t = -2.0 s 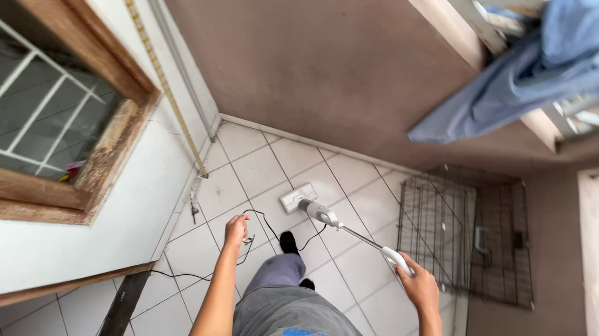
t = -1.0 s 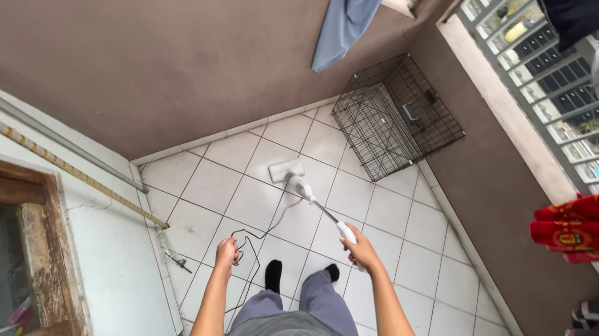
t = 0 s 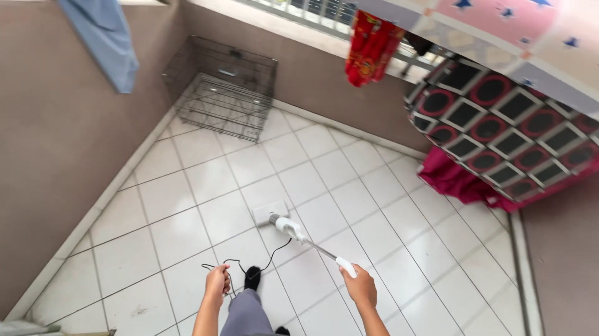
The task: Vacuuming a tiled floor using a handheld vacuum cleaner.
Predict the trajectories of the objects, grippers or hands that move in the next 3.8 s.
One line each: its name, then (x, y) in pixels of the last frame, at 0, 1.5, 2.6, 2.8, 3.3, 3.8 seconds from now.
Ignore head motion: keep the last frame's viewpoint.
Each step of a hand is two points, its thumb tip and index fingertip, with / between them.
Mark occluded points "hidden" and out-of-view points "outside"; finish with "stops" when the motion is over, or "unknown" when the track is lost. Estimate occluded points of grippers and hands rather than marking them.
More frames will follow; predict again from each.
white stick vacuum cleaner: (296, 231) (331, 207) (380, 176) (378, 198) (340, 276) (318, 302)
black power cord: (239, 263) (275, 200) (330, 177) (322, 186) (294, 232) (259, 277)
left hand: (224, 264)/(229, 266) (258, 196)/(264, 201) (313, 173)/(315, 180) (306, 179)/(308, 186) (279, 216)/(282, 224) (246, 260)/(247, 268)
right hand: (340, 268)/(348, 268) (338, 256)/(346, 258) (396, 224)/(402, 223) (401, 250)/(407, 249) outside outside

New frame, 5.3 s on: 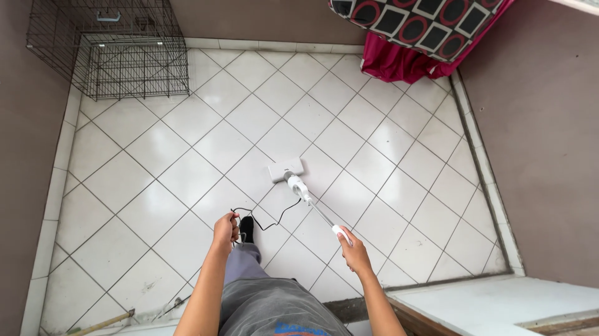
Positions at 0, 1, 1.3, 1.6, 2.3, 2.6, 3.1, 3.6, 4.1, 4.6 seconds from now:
white stick vacuum cleaner: (301, 190) (279, 111) (278, 99) (280, 107) (293, 131) (289, 112) (298, 118) (321, 208) (321, 224) (327, 180)
black power cord: (252, 214) (227, 137) (227, 131) (230, 127) (233, 136) (232, 132) (244, 141) (270, 186) (267, 183) (272, 144)
left hand: (230, 212)/(237, 216) (209, 145)/(215, 150) (208, 140)/(214, 145) (214, 128)/(219, 132) (210, 134)/(206, 140) (213, 139)/(209, 144) (224, 148)/(222, 155) (257, 172)/(256, 180) (257, 166)/(255, 172) (263, 131)/(259, 135)
right hand: (339, 234)/(340, 226) (310, 151)/(315, 165) (304, 133)/(307, 153) (312, 139)/(315, 158) (345, 163)/(349, 182) (332, 149)/(334, 167) (331, 156)/(332, 176) (351, 272)/(352, 291) (332, 290)/(333, 309) (313, 234)/(324, 229)

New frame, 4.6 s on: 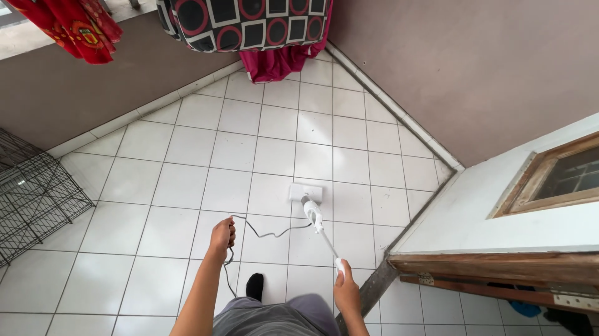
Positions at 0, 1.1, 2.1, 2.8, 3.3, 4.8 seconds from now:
white stick vacuum cleaner: (314, 217) (335, 105) (339, 72) (337, 33) (339, 21) (361, 23)
black power cord: (248, 223) (289, 103) (301, 74) (312, 60) (315, 48) (328, 51)
left hand: (231, 217)/(231, 225) (272, 105)/(273, 109) (291, 69)/(293, 73) (304, 61)/(306, 65) (309, 53)/(311, 57) (320, 51)/(322, 56)
right hand: (339, 272)/(342, 259) (351, 143)/(354, 139) (359, 99)/(359, 97) (357, 57)/(356, 54) (366, 39)/(365, 37) (382, 44)/(381, 40)

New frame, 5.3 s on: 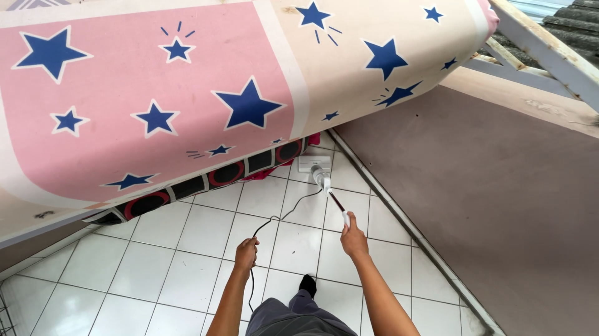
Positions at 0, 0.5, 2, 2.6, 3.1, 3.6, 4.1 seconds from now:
white stick vacuum cleaner: (324, 182) (325, 214) (344, 241) (337, 305) (363, 270) (388, 220) (382, 185)
black power cord: (271, 219) (265, 241) (280, 253) (285, 300) (309, 280) (342, 241) (333, 234)
left hand: (254, 238)/(259, 245) (254, 241)/(257, 248) (267, 251)/(268, 258) (285, 284)/(286, 292) (304, 266)/(305, 275) (328, 241)/(329, 251) (319, 258)/(325, 260)
right hand: (345, 225)/(349, 212) (358, 248)/(361, 233) (388, 308)/(395, 294) outside (386, 330)/(396, 315) (418, 271)/(422, 257) (414, 223)/(416, 216)

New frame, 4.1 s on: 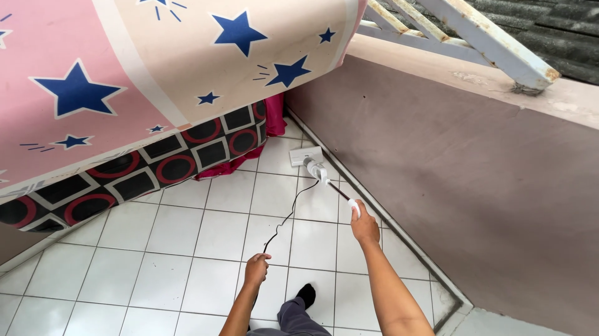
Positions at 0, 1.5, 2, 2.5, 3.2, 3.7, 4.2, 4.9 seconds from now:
white stick vacuum cleaner: (319, 173) (307, 177) (310, 185) (314, 256) (309, 263) (327, 213) (307, 258) (324, 214)
black power cord: (277, 230) (267, 235) (263, 246) (253, 269) (249, 285) (266, 254) (254, 275) (262, 255)
left hand: (263, 256)/(271, 257) (249, 258)/(256, 260) (240, 266)/(248, 270) (232, 260)/(237, 268) (231, 287)/(237, 295) (244, 268)/(249, 277) (249, 260)/(252, 270) (241, 267)/(244, 275)
right hand: (353, 208)/(357, 201) (343, 217)/(350, 220) (353, 241)/(360, 235) (360, 328)/(370, 325) (320, 315)/(326, 302) (327, 239)/(336, 232) (324, 295)/(335, 281) (331, 255)/(338, 246)

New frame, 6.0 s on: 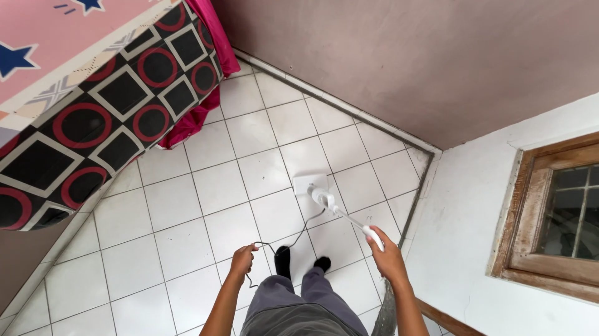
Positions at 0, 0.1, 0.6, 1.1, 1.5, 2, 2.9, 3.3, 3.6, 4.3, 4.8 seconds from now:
white stick vacuum cleaner: (325, 200) (325, 194) (324, 190) (363, 281) outside outside outside outside (398, 302) (399, 331) outside
black power cord: (271, 245) (272, 243) (272, 242) (304, 310) outside outside outside outside outside outside outside
left hand: (252, 244)/(258, 250) (253, 245)/(259, 251) (256, 261)/(261, 266) (281, 297)/(286, 302) (296, 332)/outside outside outside outside outside outside outside
right hand: (367, 236)/(370, 228) (364, 232)/(367, 224) (353, 248)/(359, 236) (414, 333)/(421, 319) outside outside outside outside outside outside outside

